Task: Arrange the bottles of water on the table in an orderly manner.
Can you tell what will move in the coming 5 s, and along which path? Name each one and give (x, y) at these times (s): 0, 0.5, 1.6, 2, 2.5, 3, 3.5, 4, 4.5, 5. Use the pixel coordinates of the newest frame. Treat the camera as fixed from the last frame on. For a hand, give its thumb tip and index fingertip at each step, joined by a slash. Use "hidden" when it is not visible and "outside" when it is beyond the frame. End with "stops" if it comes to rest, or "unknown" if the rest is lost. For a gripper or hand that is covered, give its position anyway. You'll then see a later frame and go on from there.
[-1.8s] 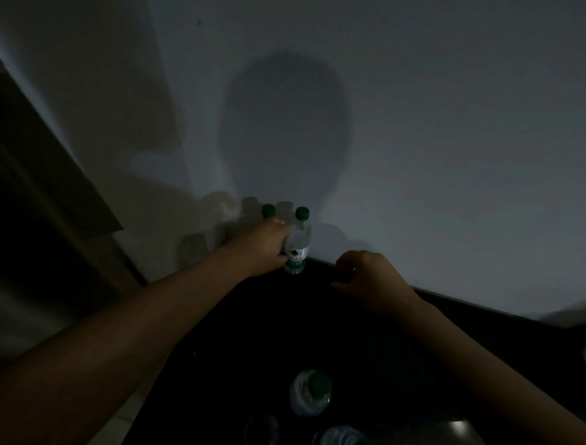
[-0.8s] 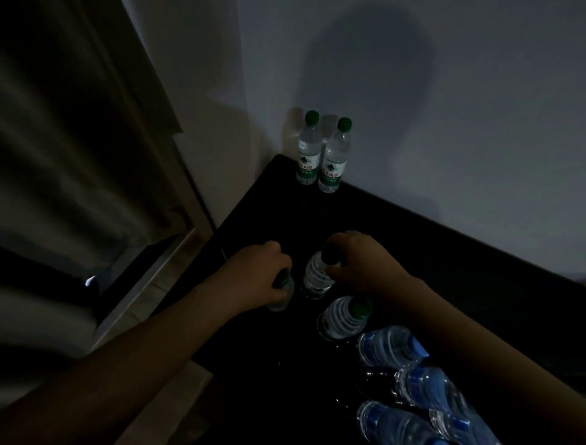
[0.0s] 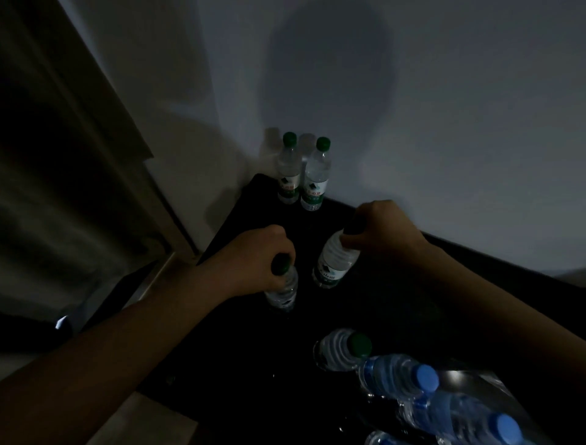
green-capped water bottle: (337, 257) (345, 208) (341, 185) (348, 178) stops
green-capped water bottle: (282, 284) (292, 244) (297, 217) (320, 211) (365, 203) (375, 192) (375, 193) (375, 193) (384, 195) (384, 195)
left hand: (286, 279)/(291, 266) (297, 237)/(304, 227) (301, 209)/(308, 199) (327, 202)/(334, 194) (372, 191)/(382, 185) (384, 180)/(392, 176) (382, 181)/(390, 177) (389, 175)/(399, 162) (364, 239)/(373, 222) (370, 357)/(374, 330)
right hand: (343, 236)/(355, 231) (354, 189)/(363, 186) (348, 166)/(358, 159) (371, 206)/(382, 195) (402, 233)/(412, 223) (402, 239)/(410, 227) (399, 240)/(407, 226) (406, 239)/(414, 223) (413, 281)/(419, 259) (409, 367)/(411, 333)

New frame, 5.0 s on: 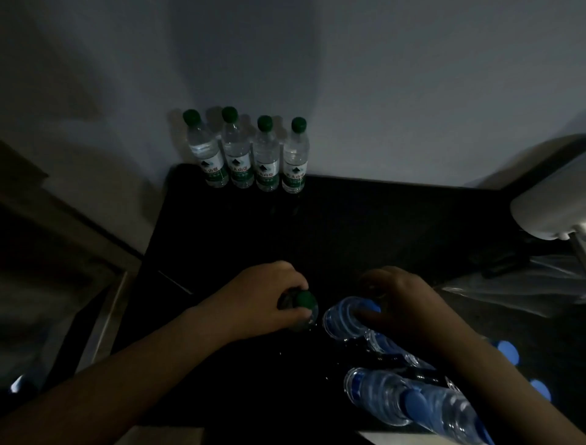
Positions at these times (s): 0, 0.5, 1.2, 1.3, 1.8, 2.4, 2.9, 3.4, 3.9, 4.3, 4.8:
green-capped water bottle: (300, 308) (299, 305) (310, 230) (317, 220) (328, 173) (319, 166) stops
blue-capped water bottle: (349, 317) (350, 320) (380, 268) (382, 258) (376, 224) (368, 208) (366, 209) (367, 188) (360, 167) (352, 161) (350, 162)
left hand: (313, 311)/(314, 285) (309, 316)/(304, 301) (335, 209)/(324, 199) (341, 195)/(332, 184) (350, 140)/(339, 130) (340, 133)/(331, 123) stops
right hand: (351, 308)/(349, 276) (355, 318)/(354, 299) (388, 256)/(397, 244) (390, 244)/(398, 233) (383, 208)/(387, 198) (373, 195)/(380, 184) (373, 192)/(378, 184) (372, 166)/(379, 158) (369, 142)/(369, 133) (362, 137)/(359, 126) (359, 135)/(354, 125)

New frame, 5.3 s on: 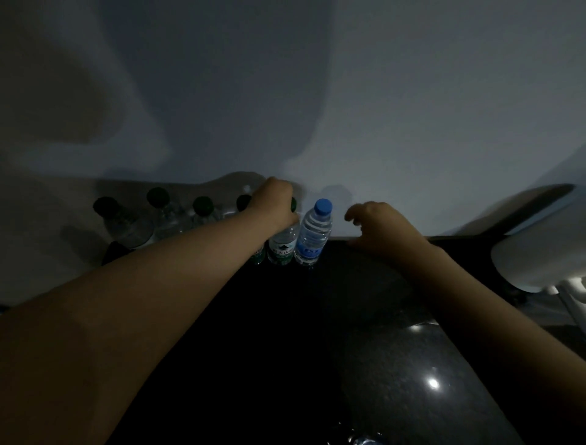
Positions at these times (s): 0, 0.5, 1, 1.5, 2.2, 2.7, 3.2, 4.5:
blue-capped water bottle: outside outside outside outside (351, 429) (315, 403) (311, 401) (349, 269)
blue-capped water bottle: outside outside outside outside outside outside outside (406, 292)
left hand: (299, 215)/(286, 200) (312, 297)/(306, 274) outside/(379, 430) outside outside outside outside (380, 263)/(387, 252)
right hand: (345, 239)/(343, 213) (398, 361)/(392, 323) outside outside outside outside outside (447, 274)/(468, 268)

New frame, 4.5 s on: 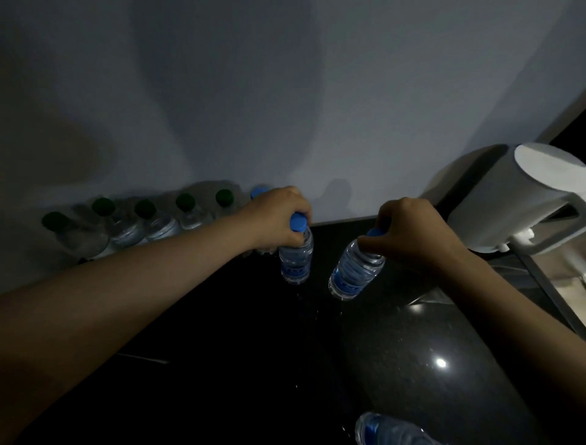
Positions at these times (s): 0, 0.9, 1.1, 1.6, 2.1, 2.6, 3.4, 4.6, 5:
blue-capped water bottle: (296, 250) (293, 218) (293, 218) (295, 218) stops
blue-capped water bottle: (357, 266) (341, 255) (342, 255) (344, 242) (337, 219) (330, 217) stops
left hand: (300, 236)/(308, 226) (298, 203)/(302, 194) (299, 202)/(302, 193) (301, 198)/(305, 190) (301, 197)/(305, 192) (303, 198)/(306, 191) (304, 195)/(307, 191) (302, 233)/(306, 215) (328, 360)/(334, 322)
right hand: (357, 238)/(378, 230) (337, 225)/(351, 217) (337, 226)/(351, 217) (340, 211)/(353, 203) (334, 191)/(347, 186) (326, 189)/(338, 182) (321, 191)/(332, 184) (375, 305)/(377, 287) (421, 419)/(419, 388)

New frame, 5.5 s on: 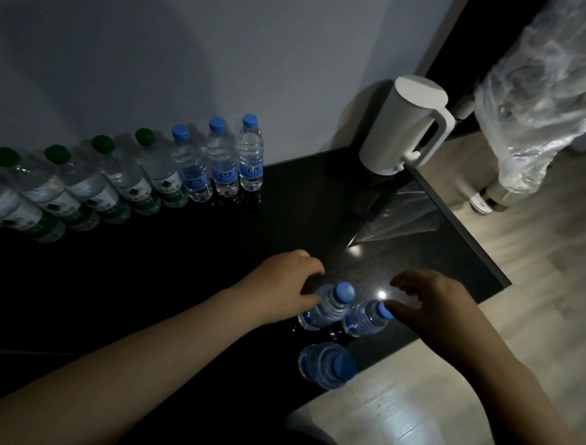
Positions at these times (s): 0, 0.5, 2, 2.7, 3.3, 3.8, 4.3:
blue-capped water bottle: (326, 306) (327, 310) (274, 249) (281, 174) (282, 141) (275, 146) (280, 146)
blue-capped water bottle: (327, 365) (327, 365) (330, 267) (333, 194) (325, 179) (319, 177) (321, 174)
left hand: (323, 296)/(327, 268) (348, 310)/(351, 288) (282, 234)/(280, 219) (288, 150)/(292, 141) (286, 121)/(291, 114) (280, 124)/(285, 118) (289, 126)/(292, 120)
right hand: (384, 302)/(384, 280) (384, 332)/(381, 306) (344, 251)/(347, 237) (338, 171)/(341, 157) (329, 155)/(329, 144) (323, 153)/(324, 143) (322, 149)/(324, 137)

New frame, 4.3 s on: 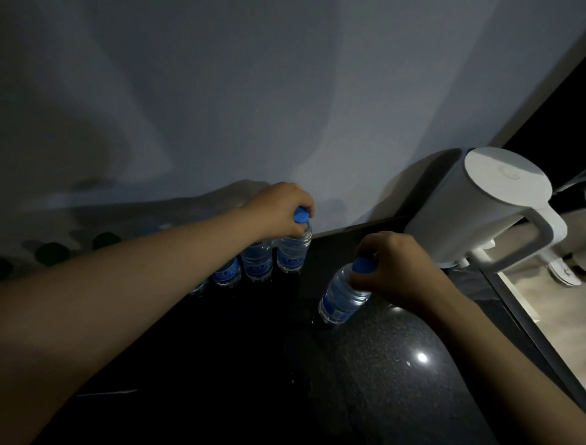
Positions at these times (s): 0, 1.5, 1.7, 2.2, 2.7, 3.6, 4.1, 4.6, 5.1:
blue-capped water bottle: (346, 293) (325, 234) stops
blue-capped water bottle: outside outside outside outside outside outside outside (406, 421) (392, 304)
left hand: (304, 227)/(310, 217) (304, 224)/(309, 207) (302, 223)/(308, 206) (302, 221)/(307, 207) (297, 235)/(299, 209) outside outside outside (278, 405)/(286, 367)
right hand: (348, 274)/(352, 253) (321, 201)/(336, 197) (319, 199)/(336, 196) (337, 204)/(346, 192) (371, 284)/(374, 262) outside outside outside/(449, 442) (397, 304)/(405, 280)

